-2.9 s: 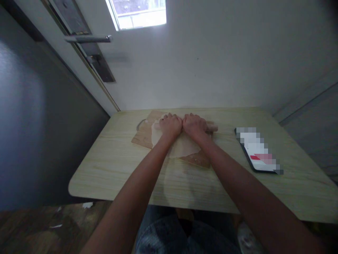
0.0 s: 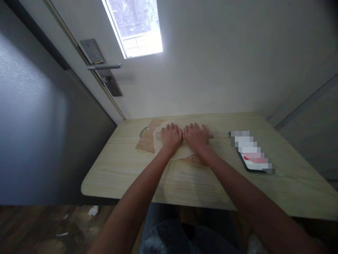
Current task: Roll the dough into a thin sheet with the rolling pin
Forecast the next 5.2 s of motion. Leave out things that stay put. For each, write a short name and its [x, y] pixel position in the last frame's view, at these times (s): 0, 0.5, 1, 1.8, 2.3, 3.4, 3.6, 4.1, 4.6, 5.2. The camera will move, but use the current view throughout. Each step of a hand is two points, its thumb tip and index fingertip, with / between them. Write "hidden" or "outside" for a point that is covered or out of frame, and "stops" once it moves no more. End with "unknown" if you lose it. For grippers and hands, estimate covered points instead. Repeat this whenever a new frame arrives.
wooden rolling pin: [185, 136] [186, 145] [180, 143] [177, 130] [177, 132] [178, 144] [177, 141] [176, 134] [176, 128] [177, 128]
left hand: [180, 129]/[177, 127] [178, 149]/[177, 142] [171, 141]/[170, 135] [167, 120]/[167, 120] [169, 124]/[166, 124] [168, 138]/[164, 135] [168, 135]/[166, 133] [168, 125]/[167, 127] [169, 115]/[167, 117] [169, 117]/[167, 118]
right hand: [186, 129]/[186, 131] [187, 148]/[186, 143] [175, 140]/[175, 133] [175, 119]/[179, 122] [176, 123]/[179, 124] [175, 139]/[176, 134] [175, 136]/[176, 132] [177, 125]/[178, 126] [177, 118]/[178, 117] [177, 118]/[177, 117]

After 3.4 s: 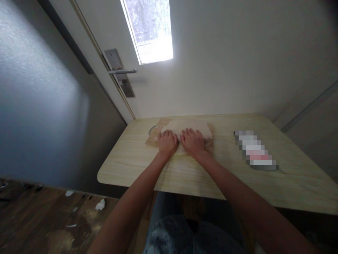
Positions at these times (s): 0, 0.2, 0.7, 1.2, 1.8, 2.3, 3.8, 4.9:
wooden rolling pin: [185, 140] [184, 138] [183, 132] [183, 127] [183, 127] [183, 132] stops
left hand: [175, 135]/[172, 133] [175, 132]/[174, 131] [175, 123]/[174, 125] [176, 115]/[174, 117] [176, 116]/[174, 118] [176, 122]/[172, 123] stops
right hand: [182, 136]/[182, 132] [182, 133]/[182, 130] [183, 123]/[185, 125] [184, 117]/[185, 117] [184, 117]/[184, 117] [179, 122]/[181, 122] stops

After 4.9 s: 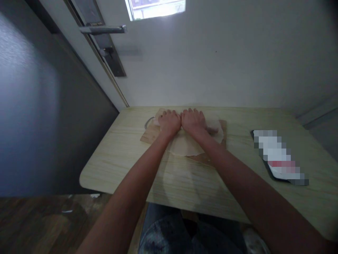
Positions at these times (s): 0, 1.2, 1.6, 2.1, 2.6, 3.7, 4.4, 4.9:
wooden rolling pin: [185, 126] [185, 132] [185, 124] [187, 120] [185, 124] [182, 137] [186, 122] [188, 120]
left hand: [179, 113]/[175, 116] [187, 127]/[185, 124] [186, 114]/[184, 118] [187, 107]/[185, 108] [184, 114]/[182, 117] [187, 134]/[184, 128] [188, 114]/[186, 116] [187, 106]/[187, 109]
right hand: [183, 113]/[184, 117] [190, 128]/[185, 125] [191, 113]/[192, 112] [193, 105]/[192, 107] [192, 114]/[192, 114] [186, 132]/[187, 126] [191, 110]/[190, 115] [192, 103]/[190, 109]

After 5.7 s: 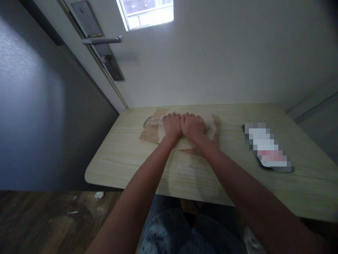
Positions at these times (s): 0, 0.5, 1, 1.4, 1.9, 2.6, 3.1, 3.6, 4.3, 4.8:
wooden rolling pin: [180, 124] [179, 133] [179, 129] [180, 123] [182, 117] [181, 119] [179, 126] [179, 132] [180, 123] [180, 117]
left hand: [182, 118]/[181, 119] [179, 130]/[176, 128] [181, 125]/[178, 122] [182, 116]/[181, 117] [182, 106]/[180, 108] [181, 108]/[179, 112] [180, 121]/[178, 121] [178, 132]/[176, 130] [180, 119]/[178, 117] [180, 106]/[177, 110]
right hand: [184, 116]/[183, 120] [181, 131]/[180, 128] [182, 125]/[180, 124] [184, 113]/[182, 118] [185, 103]/[185, 108] [185, 105]/[185, 111] [181, 121]/[182, 122] [180, 133]/[181, 130] [181, 118]/[181, 119] [180, 101]/[183, 109]

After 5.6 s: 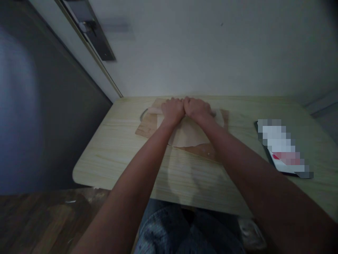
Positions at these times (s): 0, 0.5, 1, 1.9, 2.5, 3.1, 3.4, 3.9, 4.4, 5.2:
wooden rolling pin: [182, 111] [180, 121] [179, 126] [182, 115] [182, 108] [181, 115] [179, 119] [179, 126] [180, 118] [183, 108]
left hand: [182, 101]/[179, 106] [180, 116]/[177, 113] [180, 126]/[174, 122] [183, 106]/[180, 106] [183, 95]/[180, 96] [182, 105]/[179, 108] [182, 115]/[177, 109] [180, 125]/[176, 113] [182, 114]/[178, 110] [182, 95]/[180, 98]
right hand: [185, 96]/[188, 106] [184, 116]/[184, 119] [183, 125]/[182, 123] [186, 104]/[185, 109] [186, 92]/[186, 97] [186, 102]/[185, 108] [183, 113]/[182, 117] [182, 127]/[180, 119] [183, 113]/[181, 114] [184, 91]/[186, 98]

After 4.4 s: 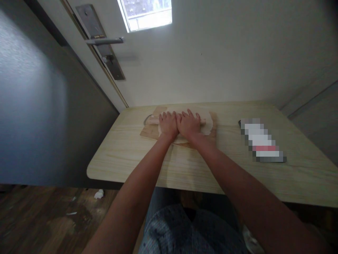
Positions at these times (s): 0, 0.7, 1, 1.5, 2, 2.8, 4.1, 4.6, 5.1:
wooden rolling pin: [177, 121] [179, 114] [179, 113] [177, 117] [176, 123] [177, 123] [177, 120] [177, 116] [178, 114]
left hand: [178, 117]/[175, 115] [178, 103]/[176, 105] [178, 102]/[176, 104] [178, 110]/[175, 113] [176, 123]/[173, 120] [175, 124]/[173, 122] [176, 115]/[175, 116] [176, 109]/[176, 112] [176, 106]/[174, 109]
right hand: [179, 116]/[178, 117] [179, 100]/[181, 106] unknown

